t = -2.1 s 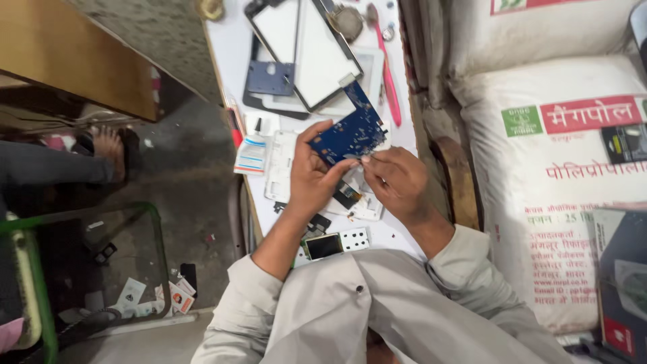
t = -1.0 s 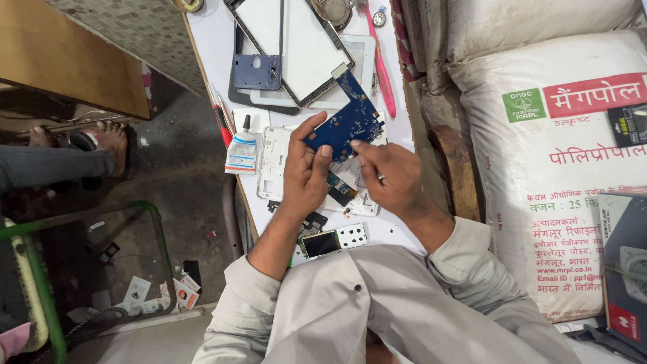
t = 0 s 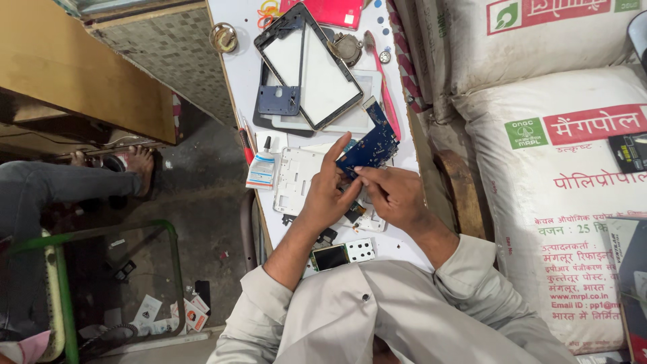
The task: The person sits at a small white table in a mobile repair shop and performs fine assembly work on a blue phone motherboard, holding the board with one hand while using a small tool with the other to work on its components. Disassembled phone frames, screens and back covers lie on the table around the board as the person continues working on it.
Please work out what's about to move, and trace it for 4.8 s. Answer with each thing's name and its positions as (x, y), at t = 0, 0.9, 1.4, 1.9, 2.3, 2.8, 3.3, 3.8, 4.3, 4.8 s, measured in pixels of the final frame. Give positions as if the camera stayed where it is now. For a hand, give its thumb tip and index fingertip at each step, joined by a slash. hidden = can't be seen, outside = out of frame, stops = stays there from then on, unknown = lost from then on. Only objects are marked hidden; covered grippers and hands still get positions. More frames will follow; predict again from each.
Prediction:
small thin metal tool: hidden hidden hidden hidden (367, 155) (366, 153) (380, 154) (386, 151) (382, 152) (380, 149)
left hand: (360, 180)/(343, 134) (358, 171)/(346, 129) (356, 169)/(346, 133) (357, 171)/(349, 138) (357, 170)/(352, 141) (355, 168)/(350, 139) (360, 169)/(355, 143) (365, 168)/(363, 143) stops
right hand: (367, 177)/(361, 166) (370, 171)/(360, 160) (368, 168)/(359, 158) (375, 159)/(370, 149) (375, 160)/(371, 151) (376, 158)/(371, 148) (385, 156)/(381, 147) (392, 153)/(389, 146) stops

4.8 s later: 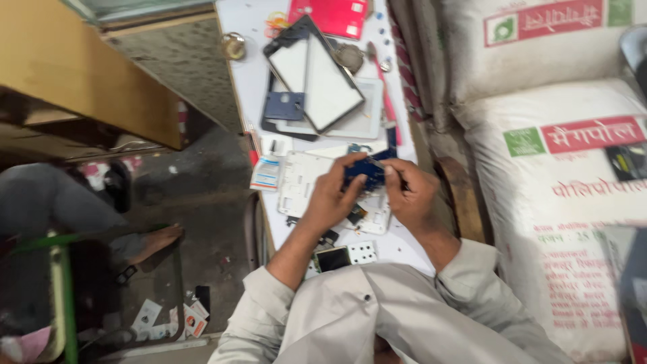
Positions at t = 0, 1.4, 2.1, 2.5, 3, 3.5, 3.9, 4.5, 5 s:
blue phone motherboard: (371, 169) (429, 163) (432, 163) (428, 166) (430, 168) (432, 165) (432, 165) (430, 167) (423, 170)
small thin metal tool: (378, 164) (433, 163) (435, 159) (433, 161) (431, 165) (426, 174) (425, 172) (421, 174) (420, 169)
left hand: (363, 178)/(360, 156) (424, 178)/(421, 144) (426, 178)/(422, 147) (426, 176)/(415, 153) (424, 179)/(424, 148) (422, 173)/(423, 151) (419, 175)/(423, 152) (415, 174)/(420, 153) (408, 174)/(412, 153)
right hand: (390, 168)/(387, 163) (441, 167)/(438, 158) (442, 166)/(443, 154) (438, 167)/(442, 156) (436, 172)/(439, 163) (429, 180)/(431, 172) (429, 179)/(429, 169) (421, 181)/(426, 171) (422, 175)/(429, 167)

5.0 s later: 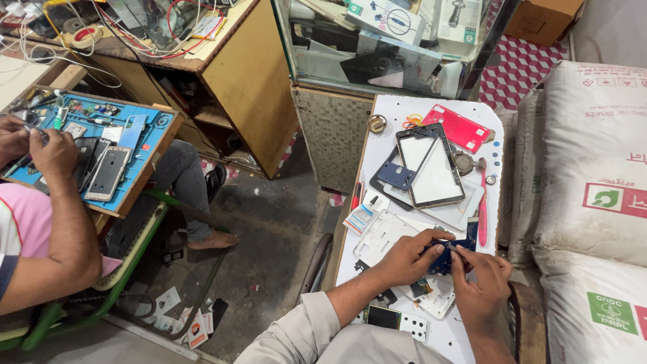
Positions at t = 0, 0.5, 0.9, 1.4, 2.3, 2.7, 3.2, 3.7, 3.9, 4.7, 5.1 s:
blue phone motherboard: (454, 251) (449, 246) (451, 243) (452, 242) (453, 242) (456, 242) (451, 241) (446, 239) stops
small thin metal tool: (452, 249) (447, 248) (445, 249) (450, 246) (449, 245) (452, 247) (449, 246) stops
left hand: (441, 249)/(450, 235) (432, 255)/(447, 227) (432, 259)/(445, 223) (433, 257)/(446, 222) (432, 255)/(447, 224) (433, 253)/(449, 224) (432, 252)/(447, 222) (427, 249)/(442, 220) stops
right hand: (452, 255)/(459, 249) (446, 256)/(453, 251) (443, 256)/(449, 251) (448, 254)/(454, 249) (448, 254)/(455, 248) (450, 253)/(456, 249) (448, 251)/(452, 245) (442, 249)/(446, 244) (440, 250)/(444, 244) (439, 249)/(443, 243) (445, 249)/(447, 244)

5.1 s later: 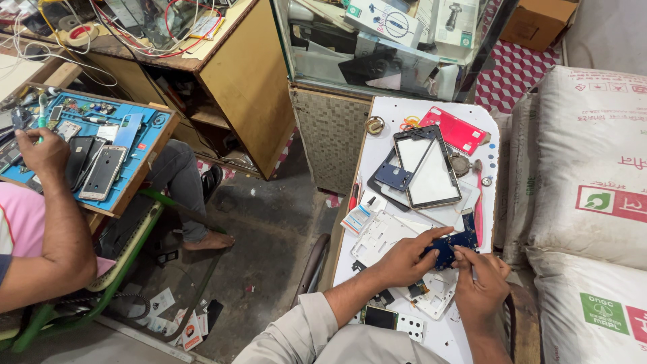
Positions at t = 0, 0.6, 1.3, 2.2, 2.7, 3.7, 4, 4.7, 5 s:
small thin metal tool: (454, 250) (443, 247) hidden (442, 253) (440, 254) (443, 256) (448, 255) stops
right hand: (455, 254)/(457, 248) (444, 253)/(447, 247) (438, 257)/(440, 251) (442, 256)/(447, 252) (439, 260)/(443, 253) (444, 259)/(447, 254) (450, 258)/(453, 253) (453, 257)/(456, 252) (454, 258)/(458, 251)

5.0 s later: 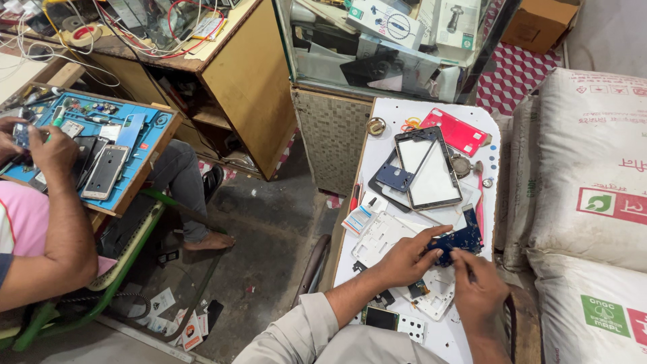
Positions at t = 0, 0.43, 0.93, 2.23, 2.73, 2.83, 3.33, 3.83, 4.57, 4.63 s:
blue phone motherboard: (458, 240) (459, 239) (463, 239) (469, 257) (477, 263) (475, 265) (463, 263) (476, 251) (482, 252) (483, 252)
small thin metal tool: (453, 253) (459, 250) (452, 253) hidden hidden hidden hidden (465, 264) stops
left hand: (439, 254)/(448, 223) (441, 252)/(450, 224) (443, 253)/(453, 229) (449, 268)/(455, 248) (456, 268)/(462, 251) (454, 267)/(462, 251) (446, 270)/(452, 252) (461, 261)/(468, 239) (465, 258)/(472, 241) (465, 258)/(474, 242)
right hand: (454, 256)/(458, 249) (459, 252)/(464, 247) (455, 256)/(459, 250) (474, 278)/(475, 265) (476, 288)/(478, 273) (480, 285)/(481, 272) (471, 284)/(469, 268) (466, 269)/(468, 259) stops

